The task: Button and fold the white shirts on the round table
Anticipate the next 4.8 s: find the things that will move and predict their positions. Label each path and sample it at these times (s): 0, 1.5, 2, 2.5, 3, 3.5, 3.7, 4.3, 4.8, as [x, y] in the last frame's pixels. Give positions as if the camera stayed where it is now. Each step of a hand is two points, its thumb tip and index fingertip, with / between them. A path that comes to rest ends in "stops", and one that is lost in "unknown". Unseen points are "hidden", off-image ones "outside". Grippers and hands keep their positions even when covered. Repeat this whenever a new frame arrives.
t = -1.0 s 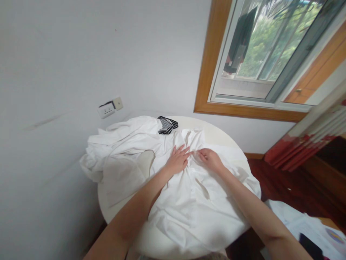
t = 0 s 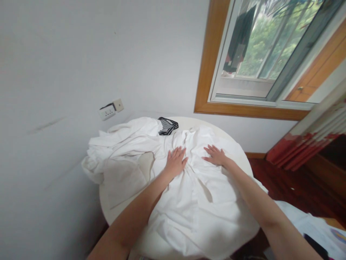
left hand: [187, 159]/[186, 150] [175, 143]/[177, 142] [181, 152]/[175, 147] [171, 148]/[170, 145] [170, 149]/[170, 144] [172, 148]/[168, 143] [173, 149]/[168, 144] [188, 146]/[189, 141] [190, 148]/[191, 141]
right hand: [203, 159]/[205, 149] [189, 159]/[187, 154] [195, 154]/[194, 149] [197, 146]/[197, 147] [183, 137]/[183, 141] [196, 139]/[194, 136] [197, 149]/[196, 143] [195, 153]/[195, 148] [202, 144]/[202, 143]

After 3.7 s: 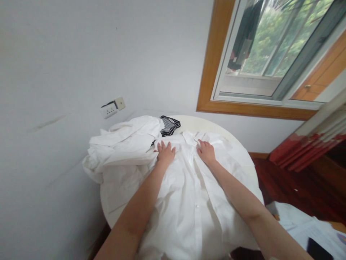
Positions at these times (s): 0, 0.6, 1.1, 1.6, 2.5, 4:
left hand: [174, 148]/[169, 143] [189, 146]/[191, 141] [191, 148]/[193, 141] [195, 151]/[192, 142] [184, 147]/[184, 142] [175, 145]/[175, 141]
right hand: [199, 149]/[198, 142] [197, 153]/[197, 148] [204, 144]/[204, 143] [217, 136]/[218, 136] [208, 146]/[208, 141] [198, 151]/[197, 148]

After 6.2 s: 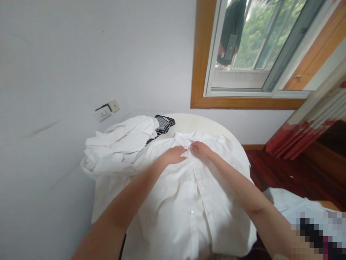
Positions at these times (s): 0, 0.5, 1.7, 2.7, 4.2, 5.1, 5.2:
white button-up shirt: [194, 191] [192, 187] stops
left hand: [187, 157]/[187, 151] [186, 144]/[188, 139] [185, 141]/[186, 139] [185, 143]/[187, 141] stops
right hand: [192, 148]/[191, 148] [194, 139]/[191, 136] [193, 139]/[192, 139] [192, 141]/[194, 142] [192, 143]/[191, 141] stops

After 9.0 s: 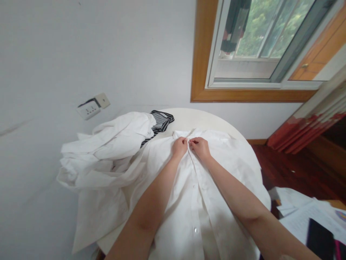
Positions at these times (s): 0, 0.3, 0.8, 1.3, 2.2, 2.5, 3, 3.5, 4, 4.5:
left hand: [186, 139]/[187, 142] [186, 139]/[187, 142] [186, 140]/[187, 142] [186, 140]/[187, 142] [187, 141]/[187, 143] [187, 141]/[187, 143] [186, 140]/[187, 143] [186, 140]/[186, 142] [186, 141]/[186, 143] [178, 141]/[179, 136]

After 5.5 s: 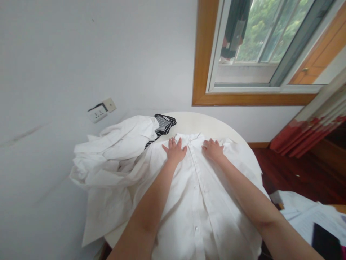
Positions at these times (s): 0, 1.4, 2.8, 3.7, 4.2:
left hand: [185, 147]/[180, 139] [191, 150]/[193, 144] [191, 148]/[193, 141] [186, 153]/[185, 145] [174, 149]/[168, 141]
right hand: [204, 145]/[205, 142] [196, 147]/[195, 141] [200, 145]/[202, 138] [191, 150]/[190, 143] [192, 151]/[191, 144]

